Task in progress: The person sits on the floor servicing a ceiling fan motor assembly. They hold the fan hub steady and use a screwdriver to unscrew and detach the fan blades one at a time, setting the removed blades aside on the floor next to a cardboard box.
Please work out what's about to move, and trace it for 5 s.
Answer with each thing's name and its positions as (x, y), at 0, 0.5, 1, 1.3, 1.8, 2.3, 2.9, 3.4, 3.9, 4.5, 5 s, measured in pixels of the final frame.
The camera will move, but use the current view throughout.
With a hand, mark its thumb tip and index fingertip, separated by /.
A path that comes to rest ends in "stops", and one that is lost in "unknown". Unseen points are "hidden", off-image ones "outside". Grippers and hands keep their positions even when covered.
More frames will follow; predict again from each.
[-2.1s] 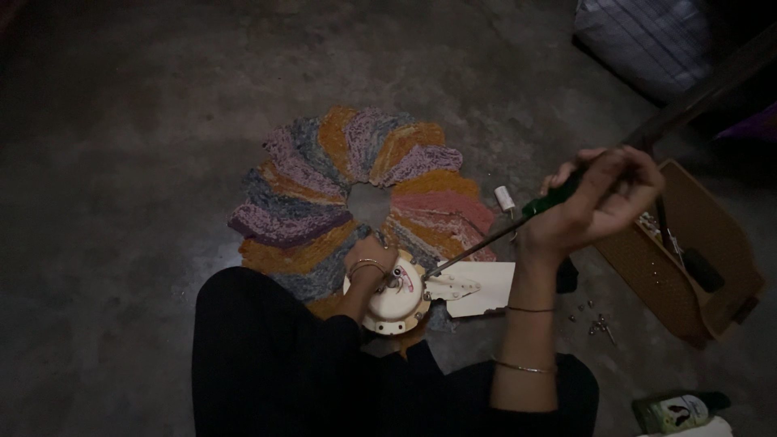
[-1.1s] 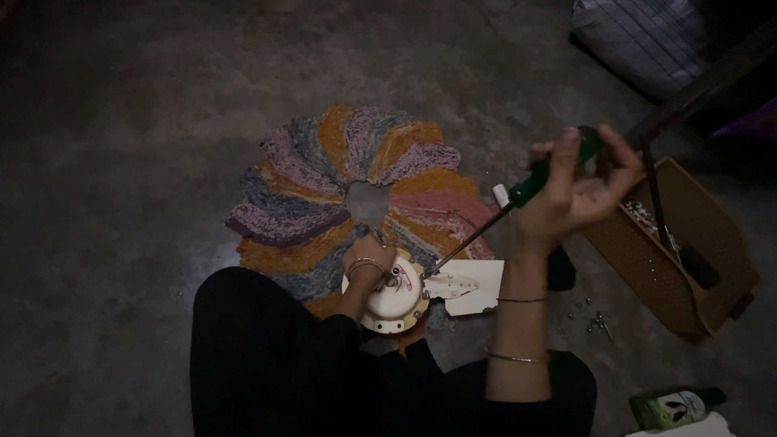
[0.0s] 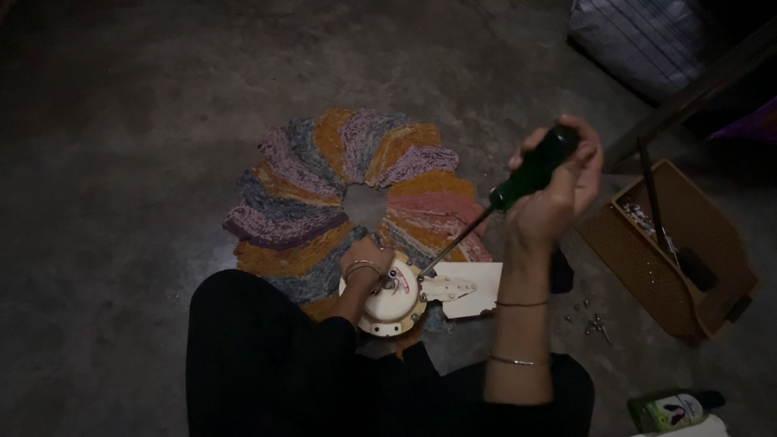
green-handled screwdriver: (495, 205) (507, 209) (505, 210) (500, 210) (515, 243) (499, 222) (458, 216) stops
left hand: (392, 242)/(375, 261) (390, 248)/(376, 259) (385, 236)/(373, 254) (377, 246)/(367, 240) (376, 242)/(373, 237) (375, 244)/(375, 238) (373, 246)/(372, 239) (370, 248)/(370, 246) (372, 249)/(372, 243) (368, 242)/(366, 233) (362, 242)/(362, 236)
right hand: (591, 144)/(562, 125) (597, 142)/(595, 139) (594, 149)/(589, 138) (572, 142)/(569, 131) (650, 192)/(637, 178) (600, 238)/(598, 239) (518, 212)/(519, 212) (421, 284)/(423, 274) (432, 272)/(433, 269) (465, 273)/(458, 264) (599, 312)/(604, 310)

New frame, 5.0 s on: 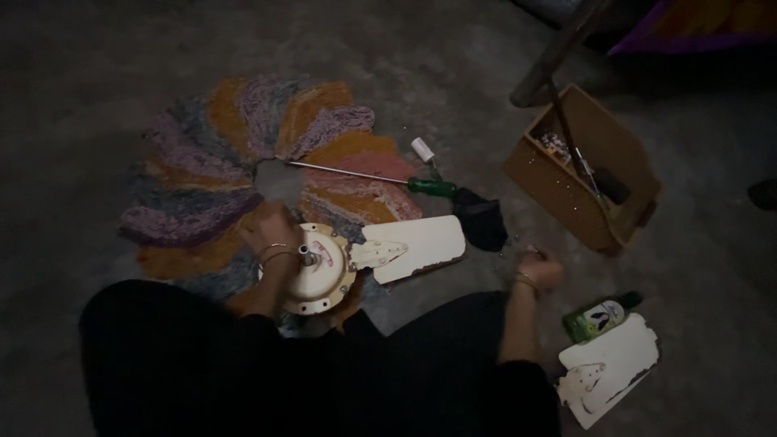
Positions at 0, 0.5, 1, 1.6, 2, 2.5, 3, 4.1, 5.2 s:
white fan blade: (410, 248) (410, 248) (418, 247) (442, 248) (461, 249) (630, 372) (622, 365) (621, 356) (614, 354)
left hand: (288, 221)/(286, 215) (287, 222)/(285, 220) (293, 225)/(288, 214) (288, 222)/(281, 204) (288, 216)/(279, 203) (285, 215)/(276, 196) (284, 217)/(276, 202) (285, 216)/(281, 209) (298, 216)/(293, 214)
right hand: (531, 244)/(535, 241) (517, 247)/(522, 245) (387, 289)/(374, 228) (426, 226)/(425, 187) (512, 232)/(517, 221) (605, 366)/(598, 346) (601, 383)/(581, 385) (585, 355)/(596, 372) (425, 163)/(442, 172)

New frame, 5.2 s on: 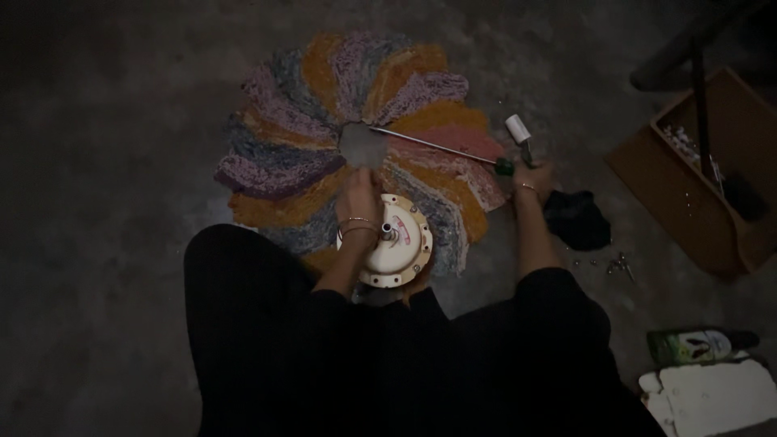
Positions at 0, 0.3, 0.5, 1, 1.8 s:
green-handled screwdriver: (461, 153) (483, 153) (531, 160) (551, 184) (525, 186)
left hand: (375, 184)/(372, 181) (382, 188)/(378, 178) (398, 184)/(391, 176) (420, 197)/(405, 199) (416, 198)/(400, 207)
right hand: (517, 145)/(532, 157) (564, 138)/(577, 151) (656, 130)/(643, 140) (762, 127)/(674, 152) (687, 85)/(615, 151)

